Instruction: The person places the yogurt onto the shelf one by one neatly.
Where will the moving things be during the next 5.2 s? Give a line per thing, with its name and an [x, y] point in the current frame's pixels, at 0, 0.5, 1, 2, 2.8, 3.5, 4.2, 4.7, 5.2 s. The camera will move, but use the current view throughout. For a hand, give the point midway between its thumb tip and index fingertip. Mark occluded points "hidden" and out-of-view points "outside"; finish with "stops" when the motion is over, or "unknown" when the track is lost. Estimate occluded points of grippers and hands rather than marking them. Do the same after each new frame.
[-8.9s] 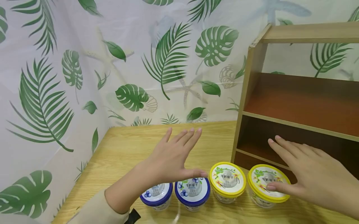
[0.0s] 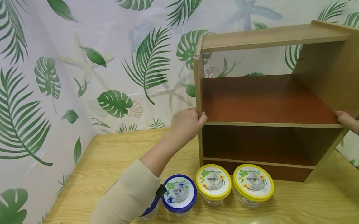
wooden shelf unit: [268, 107] [259, 107] [248, 106] [227, 106] [213, 107] [204, 108] [198, 107] stops
left hand: [204, 118] [197, 120] [189, 121] [174, 124] [161, 125] [153, 127] [148, 126] stops

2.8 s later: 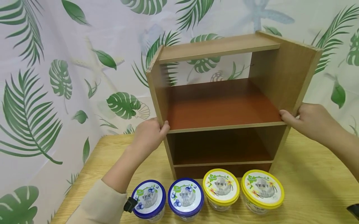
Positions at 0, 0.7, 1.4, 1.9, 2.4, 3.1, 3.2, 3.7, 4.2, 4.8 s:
wooden shelf unit: [222, 110] [213, 111] [207, 110] stops
left hand: [170, 127] [162, 129] [157, 128] stops
right hand: [286, 117] [275, 118] [268, 118] [265, 117] [260, 113] [261, 118] [261, 120] [262, 125] [259, 135] [259, 155]

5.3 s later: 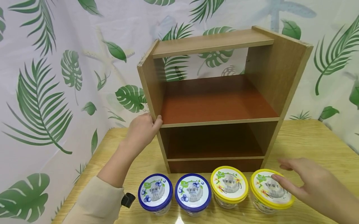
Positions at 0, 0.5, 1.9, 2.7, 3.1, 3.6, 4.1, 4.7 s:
yellow-lidded yogurt tub: [271, 192] [271, 192] [271, 192] [271, 191] [271, 191] [273, 190] [275, 185] [277, 180]
right hand: [273, 168] [275, 182] [281, 202] [281, 201] [282, 201] [284, 199] [287, 196] [291, 193]

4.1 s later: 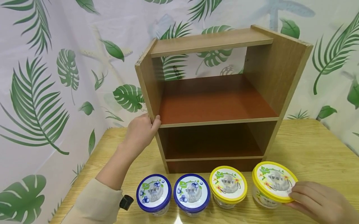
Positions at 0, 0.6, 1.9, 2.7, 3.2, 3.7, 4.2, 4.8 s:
yellow-lidded yogurt tub: [274, 185] [276, 180] [258, 170] [239, 166] [224, 161] [213, 155] [201, 150] [198, 122]
right hand: [286, 196] [290, 193] [276, 185] [256, 175] [242, 171] [232, 165] [221, 157] [221, 132]

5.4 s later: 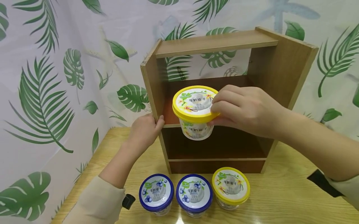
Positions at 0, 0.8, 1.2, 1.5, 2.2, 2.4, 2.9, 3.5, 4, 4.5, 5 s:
yellow-lidded yogurt tub: [197, 113] [190, 110] [187, 108] [185, 104] [181, 98] stops
right hand: [215, 118] [206, 113] [203, 109] [200, 105] [195, 99] [195, 99] [194, 97] [192, 103] [192, 114] [192, 131] [200, 148]

